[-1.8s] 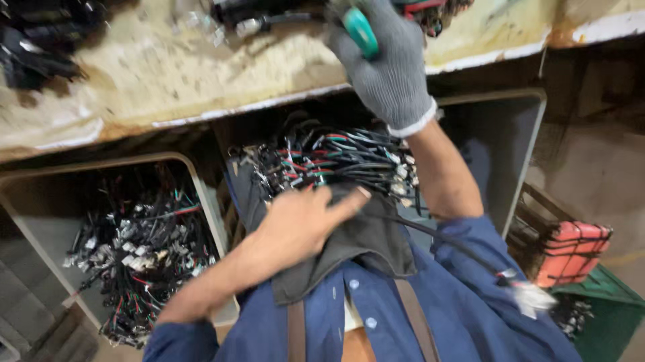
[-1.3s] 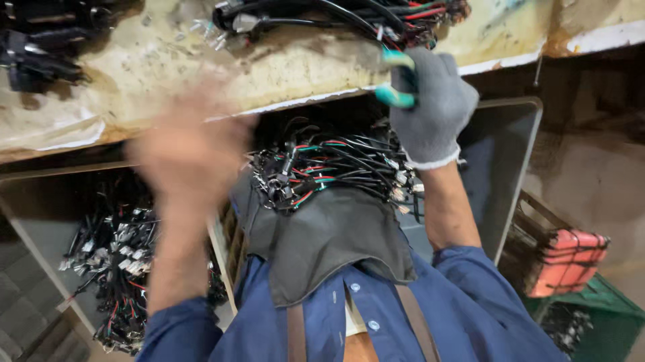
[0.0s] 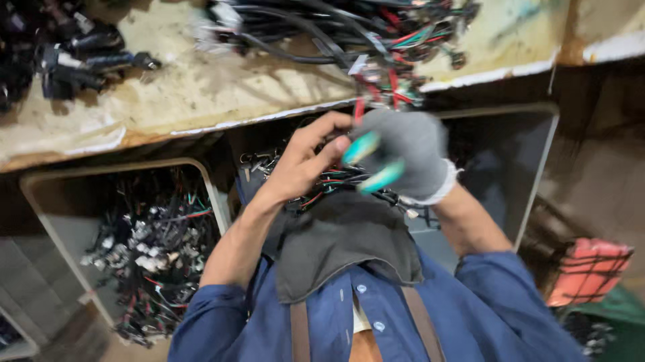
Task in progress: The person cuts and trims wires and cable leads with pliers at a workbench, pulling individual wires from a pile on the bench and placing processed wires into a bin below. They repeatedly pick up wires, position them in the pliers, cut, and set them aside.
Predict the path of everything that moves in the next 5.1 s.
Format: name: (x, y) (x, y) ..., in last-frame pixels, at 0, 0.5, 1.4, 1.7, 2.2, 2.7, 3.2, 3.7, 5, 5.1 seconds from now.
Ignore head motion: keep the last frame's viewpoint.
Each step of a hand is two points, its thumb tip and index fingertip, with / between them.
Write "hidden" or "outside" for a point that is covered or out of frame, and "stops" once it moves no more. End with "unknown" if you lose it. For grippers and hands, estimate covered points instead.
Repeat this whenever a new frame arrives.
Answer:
teal-handled pliers: (371, 163) (482, 135) (419, 90) (399, 75) (366, 93) (395, 129) (428, 146) (404, 108) (362, 180) (355, 192)
black cable lead: (328, 45) (325, 52) (464, 155) (369, 191) hidden hidden hidden hidden hidden hidden
black cable lead: hidden hidden hidden (307, 80) (297, 85) (301, 77) (260, 160) (340, 161) hidden hidden
black cable lead: hidden hidden hidden hidden hidden hidden hidden (351, 21) (329, 82) (331, 92)
black ignition switch: (333, 144) (343, 146) (373, 210) (298, 182) hidden hidden hidden hidden hidden hidden
black ignition switch: hidden hidden hidden hidden hidden (303, 158) (299, 167) (298, 181) hidden hidden
left hand: (342, 140)/(355, 128) (362, 146)/(366, 129) (370, 206)/(397, 177) (312, 197)/(309, 180) (127, 84)/(109, 50) (309, 176)/(318, 145) (318, 169)/(321, 155) (316, 197)/(328, 157) (335, 154)/(336, 130) (338, 155)/(340, 136)
right hand: (366, 134)/(366, 121) (412, 130)/(405, 144) (403, 0)/(406, 13) (387, 74)/(418, 49) (378, 94)/(384, 83) (366, 143)/(367, 122) (354, 166)/(358, 150) (383, 103)/(380, 83) (344, 156)/(349, 155) (340, 169)/(341, 158)

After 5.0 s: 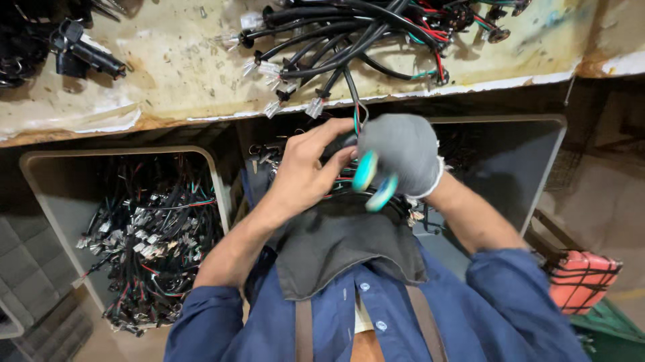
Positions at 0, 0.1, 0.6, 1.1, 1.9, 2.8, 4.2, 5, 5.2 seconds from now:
teal-handled pliers: (375, 179) (368, 190) (460, 133) outside (391, 99) (395, 143) (375, 39) (356, 183) (493, 151)
black cable lead: (349, 78) (349, 88) (347, 90) (412, 161) hidden hidden hidden hidden hidden
black cable lead: hidden hidden hidden hidden (348, 54) (327, 97) hidden hidden hidden
black cable lead: hidden hidden hidden hidden hidden hidden (313, 34) (274, 93) (265, 100)
black ignition switch: (99, 57) (99, 57) (99, 57) (99, 57) (91, 52) (328, 167) hidden hidden hidden
left hand: (351, 150)/(353, 127) (353, 152)/(355, 133) (343, 156)/(343, 134) (372, 214)/(396, 180) (112, 86)/(120, 62) (338, 163)/(343, 142) unknown
right hand: (358, 154)/(363, 152) (354, 166)/(355, 155) (380, 117)/(375, 119) outside/(358, 0) (398, 84)/(411, 71) (354, 168)/(359, 155) (392, 52)/(397, 32) (351, 165)/(345, 159) (362, 152)/(373, 138)

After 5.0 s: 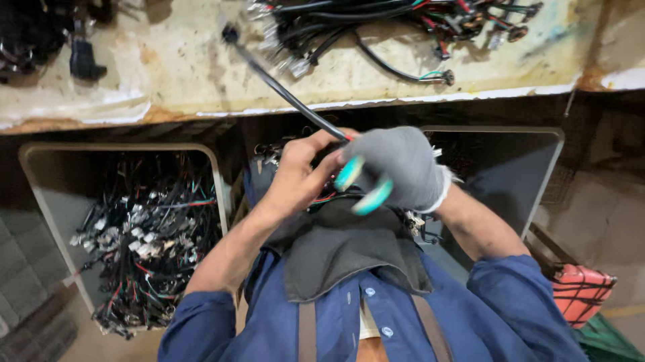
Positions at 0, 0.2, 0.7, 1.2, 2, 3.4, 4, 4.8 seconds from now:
teal-handled pliers: (363, 184) (502, 156) (471, 87) (438, 90) (465, 73) (486, 124) (455, 85) (401, 95)
black cable lead: (284, 93) (276, 98) (311, 112) (374, 201) hidden hidden hidden hidden
black cable lead: (383, 66) (383, 66) (383, 66) (382, 59) (372, 66) (341, 94) (369, 81) hidden
black ignition switch: (324, 156) (327, 159) (364, 185) (317, 166) (317, 166) hidden hidden hidden
black ignition switch: hidden hidden hidden hidden (212, 32) (328, 166) (339, 156) (321, 160)
left hand: (346, 154)/(351, 138) (347, 163)/(347, 147) (372, 199)/(375, 141) outside (233, 49)/outside (344, 178)/(343, 148) (342, 176)/(316, 128) (226, 197)/(201, 181)
right hand: (358, 167)/(354, 159) (371, 154)/(383, 139) (393, 117)/(408, 99) (447, 99)/(449, 79) (413, 89)/(420, 64) (368, 119)/(372, 112) (381, 113)/(394, 89) unknown

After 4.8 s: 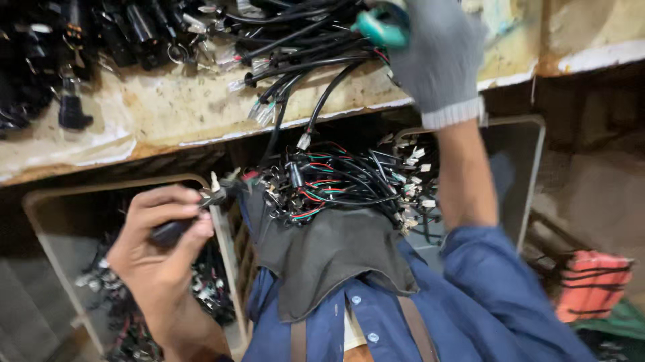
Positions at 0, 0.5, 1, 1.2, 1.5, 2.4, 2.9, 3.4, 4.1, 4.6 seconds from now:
teal-handled pliers: (366, 104) (350, 110) (360, 165) (466, 135) (434, 134) (353, 34) (412, 68) (371, 95) (366, 81) (361, 91)
black cable lead: hidden (312, 56) (261, 107) (259, 98) (275, 100) (321, 168) (338, 193) (333, 202) stops
black cable lead: hidden hidden hidden hidden hidden hidden (307, 73) (300, 58) (277, 59) (274, 60)
black ignition switch: (176, 227) (265, 183) (297, 177) (298, 178) (302, 179) (297, 195) (295, 202) (303, 198) hidden hidden
black ignition switch: hidden hidden hidden hidden hidden hidden hidden hidden (302, 163) (242, 124)
left hand: (206, 219)/(180, 206) (276, 199)/(261, 164) (314, 176)/(313, 157) (315, 181)/(313, 158) (320, 185)/(315, 162) (469, 284)/(537, 286) (310, 233)/(316, 212) unknown

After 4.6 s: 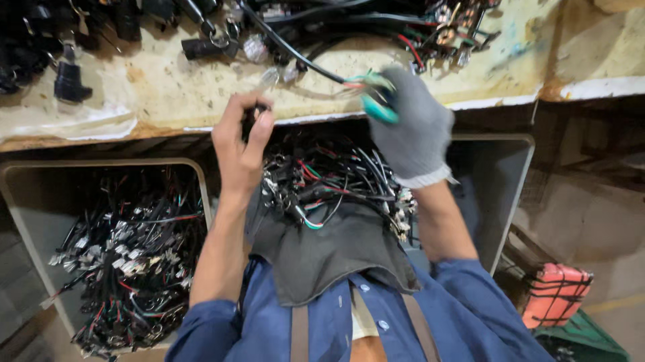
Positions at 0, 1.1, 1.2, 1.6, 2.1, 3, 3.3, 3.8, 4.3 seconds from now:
teal-handled pliers: (379, 98) (382, 191) (362, 197) (359, 186) (463, 187) (433, 33) (380, 123) (363, 108) (382, 179)
black cable lead: (297, 55) (344, 99) (308, 110) (256, 168) (281, 166) (360, 188) hidden hidden hidden
black cable lead: hidden hidden hidden hidden hidden hidden (315, 56) (303, 68) (279, 107)
black ignition switch: (254, 117) (323, 176) (317, 179) (312, 175) (314, 196) hidden hidden hidden hidden
black ignition switch: (202, 48) (202, 48) (202, 48) (202, 48) (202, 48) (202, 48) (186, 48) (209, 110) (323, 172)
left hand: (270, 119)/(267, 109) (335, 177)/(338, 149) (334, 183)/(337, 156) (330, 182)/(336, 166) (330, 202)/(335, 181) (295, 197)/(299, 165) (192, 67)/(188, 24) (245, 118)/(215, 96) (337, 173)/(344, 156)
right hand: (367, 90)/(383, 66) (354, 179)/(354, 162) (343, 182)/(341, 164) (342, 178)/(338, 166) (379, 188)/(382, 170) (449, 46)/(453, 32) (388, 114)/(390, 98) (382, 101)/(385, 85) (349, 185)/(350, 169)

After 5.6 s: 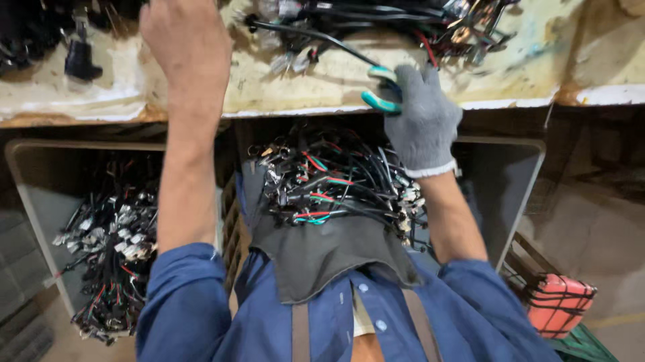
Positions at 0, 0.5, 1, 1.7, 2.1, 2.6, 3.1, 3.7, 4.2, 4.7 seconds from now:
teal-handled pliers: (385, 88) (393, 97) (342, 199) (466, 165) (478, 118) (440, 96) (485, 96) (390, 157) (485, 187) (514, 151)
black cable lead: (321, 37) (342, 37) (283, 95) (291, 99) (313, 104) hidden hidden hidden hidden hidden
black cable lead: hidden hidden hidden hidden hidden (396, 37) (446, 47) (279, 147) (289, 127) (316, 148)
black ignition switch: hidden (214, 100) (319, 172) (324, 181) hidden hidden hidden hidden hidden hidden
black ignition switch: hidden hidden hidden hidden hidden hidden (337, 148) (326, 168) (331, 184) (350, 192)
left hand: (201, 3)/outside (263, 95)/(246, 70) (328, 176)/(341, 134) (342, 190)/(342, 158) (352, 208)/(365, 185) outside (343, 156)/(353, 134) (343, 175)/(352, 160) (345, 189)/(352, 170) (367, 204)/(372, 140)
right hand: (390, 90)/(394, 73) (390, 95)/(412, 53) (340, 173)/(336, 162) (372, 165)/(374, 145) (403, 140)/(406, 119) (440, 106)/(456, 89) (435, 102)/(433, 105) (355, 171)/(352, 161) (395, 186)/(397, 168) (409, 156)/(416, 135)

